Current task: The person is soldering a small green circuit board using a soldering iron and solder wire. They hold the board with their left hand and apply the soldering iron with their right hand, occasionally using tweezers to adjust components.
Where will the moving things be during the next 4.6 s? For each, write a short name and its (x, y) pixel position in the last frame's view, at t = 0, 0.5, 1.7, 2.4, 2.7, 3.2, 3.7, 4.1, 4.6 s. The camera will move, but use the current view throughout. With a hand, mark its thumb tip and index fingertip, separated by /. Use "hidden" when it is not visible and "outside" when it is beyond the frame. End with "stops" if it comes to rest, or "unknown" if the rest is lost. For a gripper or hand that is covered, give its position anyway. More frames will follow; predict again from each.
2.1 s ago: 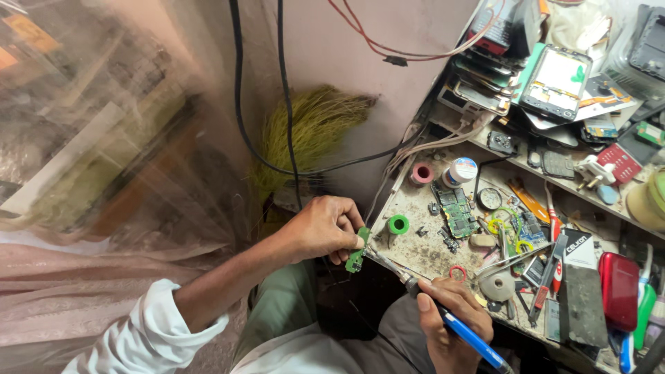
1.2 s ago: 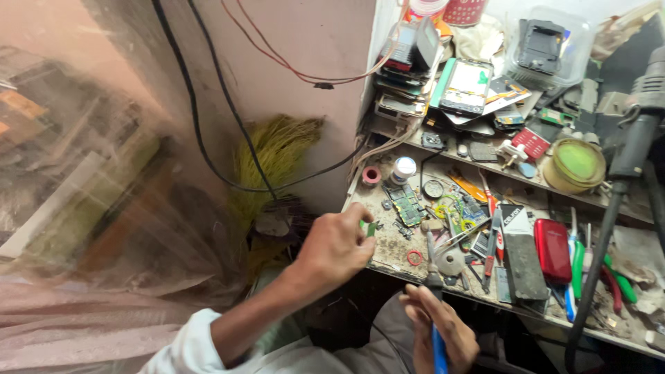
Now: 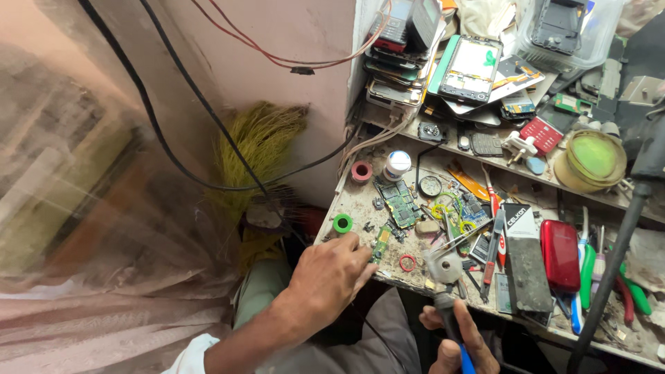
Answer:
blue-handled soldering iron: (458, 339) (451, 326) outside (464, 326) (449, 319) (440, 309) stops
metal tweezers: (462, 237) (462, 237) (466, 234) (335, 257) (338, 268) stops
left hand: (375, 269)/(363, 261) (351, 276)/(349, 264) (446, 257)/(436, 252) (358, 266)/(356, 250) (358, 273)/(352, 255) (353, 272)/(348, 252) stops
right hand: (450, 337)/(461, 302) (438, 312)/(454, 296) (575, 362)/(585, 356) (448, 310)/(453, 296) (435, 307)/(437, 295) (427, 304)/(426, 288) stops

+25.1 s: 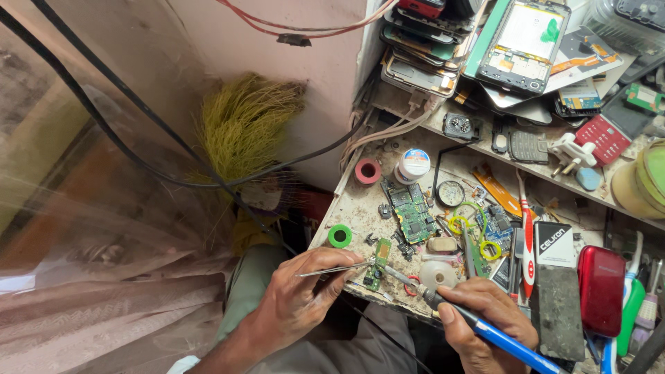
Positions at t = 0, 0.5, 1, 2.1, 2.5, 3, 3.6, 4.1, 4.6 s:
left hand: (351, 278)/(348, 252) (353, 276)/(339, 249) (352, 275)/(334, 248) (352, 275)/(328, 249) (354, 275)/(315, 258) (355, 270)/(351, 255) stops

